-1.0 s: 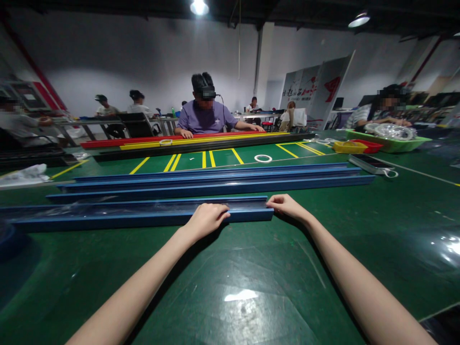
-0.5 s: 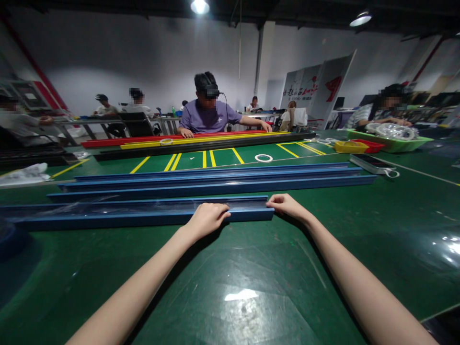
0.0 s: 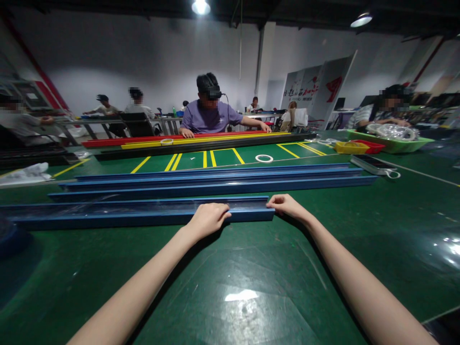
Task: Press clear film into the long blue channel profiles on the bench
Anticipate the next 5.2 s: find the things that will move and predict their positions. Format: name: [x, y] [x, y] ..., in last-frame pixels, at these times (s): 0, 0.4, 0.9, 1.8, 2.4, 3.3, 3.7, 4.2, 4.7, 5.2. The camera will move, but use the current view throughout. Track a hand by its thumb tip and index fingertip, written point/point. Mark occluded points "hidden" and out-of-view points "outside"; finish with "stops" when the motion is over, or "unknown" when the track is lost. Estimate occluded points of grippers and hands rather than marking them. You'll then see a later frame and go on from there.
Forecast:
right hand: [267, 206]/[270, 208] [266, 206]/[269, 208] [266, 206]/[269, 208] [266, 205]/[269, 207] [266, 205]/[269, 207] [267, 205]/[270, 207] [266, 205]/[270, 207] [266, 205]/[270, 207] [266, 205]/[270, 207] [272, 185]/[271, 190]

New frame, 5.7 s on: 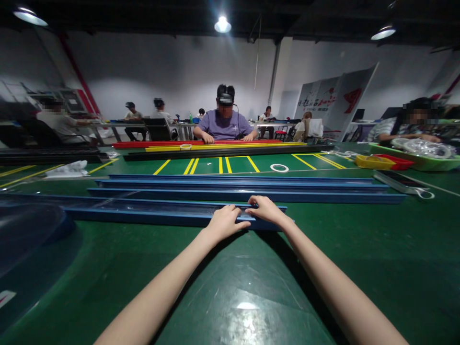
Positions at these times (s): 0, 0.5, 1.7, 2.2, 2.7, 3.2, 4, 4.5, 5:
long blue channel profile: [178, 215] [179, 214] [192, 215] stops
clear film strip: [155, 209] [155, 209] [165, 210] stops
left hand: [249, 224]/[242, 217] [249, 223]/[242, 219] [243, 220]/[241, 216] [245, 223]/[243, 219] [243, 222]/[237, 224] [244, 221]/[235, 224] [245, 223]/[239, 219] stops
right hand: [247, 211]/[248, 208] [248, 208]/[250, 210] [281, 209]/[283, 210] stops

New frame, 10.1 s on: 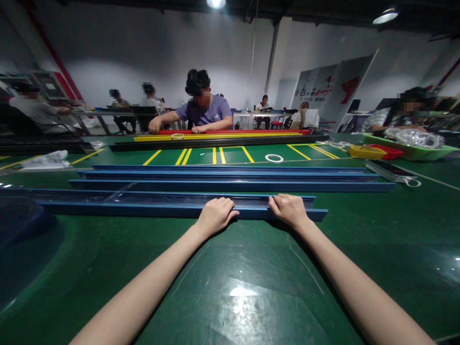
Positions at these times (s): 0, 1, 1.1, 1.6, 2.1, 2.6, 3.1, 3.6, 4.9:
long blue channel profile: [185, 206] [185, 206] [185, 206] [185, 206] [186, 207] [186, 207] [186, 207] [186, 206] [199, 206]

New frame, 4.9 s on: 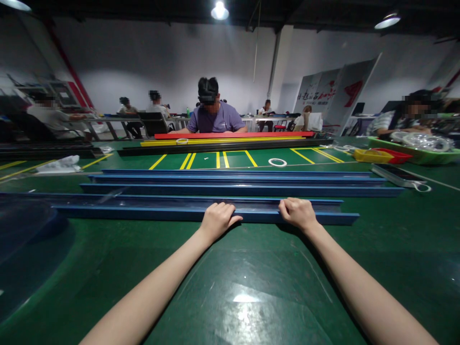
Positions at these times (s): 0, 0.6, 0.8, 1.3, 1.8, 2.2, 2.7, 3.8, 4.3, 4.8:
right hand: [281, 202]/[286, 212] [281, 202]/[285, 212] [281, 202]/[286, 212] [278, 202]/[284, 211] [278, 204]/[281, 209] [277, 204]/[281, 213] [277, 204]/[282, 214] [257, 194]/[260, 201] [256, 202]/[261, 201] [250, 204]/[260, 201]

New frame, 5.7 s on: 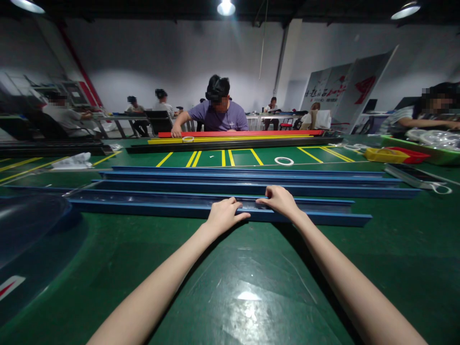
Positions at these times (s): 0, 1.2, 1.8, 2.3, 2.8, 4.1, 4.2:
long blue channel profile: [211, 208] [215, 209] [231, 210] stops
clear film strip: [175, 201] [177, 203] [183, 204] stops
right hand: [257, 200]/[267, 200] [252, 196]/[256, 201] [284, 197]/[284, 202] [288, 198]/[289, 201] [272, 202]/[275, 200] [268, 204]/[275, 201] [268, 204]/[275, 201]

